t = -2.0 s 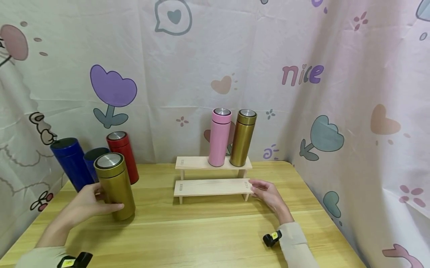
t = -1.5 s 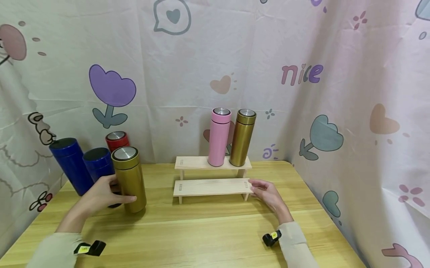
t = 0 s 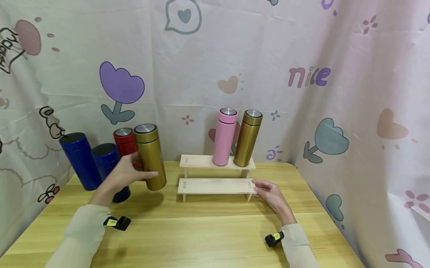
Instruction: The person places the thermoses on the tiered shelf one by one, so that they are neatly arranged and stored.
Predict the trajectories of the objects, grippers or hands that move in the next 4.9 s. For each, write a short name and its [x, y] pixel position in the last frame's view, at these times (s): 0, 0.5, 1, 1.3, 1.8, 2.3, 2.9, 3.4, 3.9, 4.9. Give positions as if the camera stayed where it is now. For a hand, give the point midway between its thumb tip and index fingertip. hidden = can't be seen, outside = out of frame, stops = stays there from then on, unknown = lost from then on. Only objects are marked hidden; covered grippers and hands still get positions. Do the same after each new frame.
gold thermos: [151, 158] [155, 156] [161, 152] [162, 150] [168, 147] [172, 144] [180, 141] [184, 139] [190, 138] [200, 137]
left hand: [148, 165] [153, 163] [158, 159] [160, 158] [164, 154] [169, 150] [176, 146] [180, 144] [185, 143] [195, 143]

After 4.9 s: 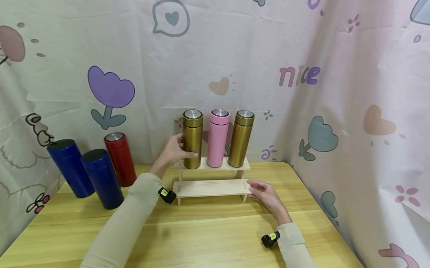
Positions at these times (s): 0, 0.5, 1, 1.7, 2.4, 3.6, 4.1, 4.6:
left hand: [187, 145] [188, 145] [188, 144] [187, 144] [185, 144] [140, 174] [124, 179] [102, 179]

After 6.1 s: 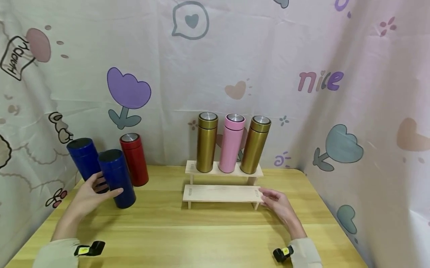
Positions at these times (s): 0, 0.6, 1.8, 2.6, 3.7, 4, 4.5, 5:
blue thermos: [118, 179] [117, 178] [118, 179] [123, 175] [154, 172] [161, 170] [178, 168] [192, 169]
left hand: [102, 180] [106, 183] [107, 183] [117, 177] [148, 175] [157, 172] [173, 170] [187, 170]

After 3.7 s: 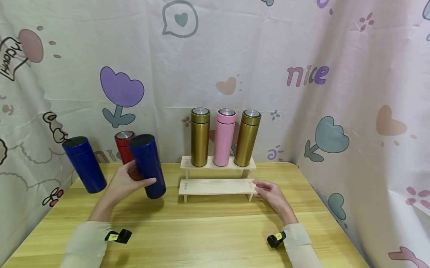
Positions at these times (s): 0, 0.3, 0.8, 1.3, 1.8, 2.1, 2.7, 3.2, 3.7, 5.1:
blue thermos: [149, 166] [156, 164] [172, 161] [186, 162] [196, 163] [203, 164] [214, 164] [220, 166] [232, 166] [247, 165]
left hand: [144, 170] [152, 167] [167, 165] [181, 165] [192, 167] [198, 168] [210, 168] [216, 170] [228, 170] [242, 167]

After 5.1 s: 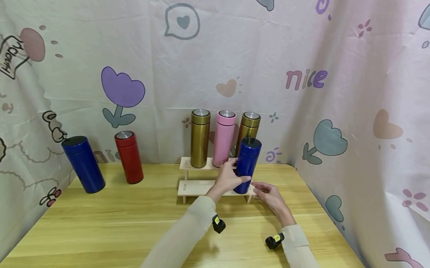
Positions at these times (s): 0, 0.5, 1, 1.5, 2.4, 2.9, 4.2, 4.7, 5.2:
left hand: [242, 169] [242, 168] [243, 168] [242, 172] [226, 170] [203, 168] [144, 170] [129, 172] [116, 168]

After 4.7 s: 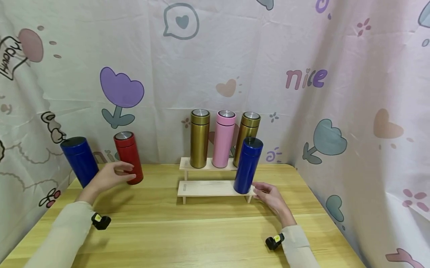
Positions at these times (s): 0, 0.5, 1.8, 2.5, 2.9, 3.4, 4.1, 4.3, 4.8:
red thermos: [129, 158] [129, 158] [129, 158] [129, 159] [127, 159] [130, 158] [138, 157] [140, 157] [148, 158]
left hand: [128, 172] [116, 169] [122, 165] [123, 165] [122, 165] [123, 165] [132, 163] [135, 165] [144, 165]

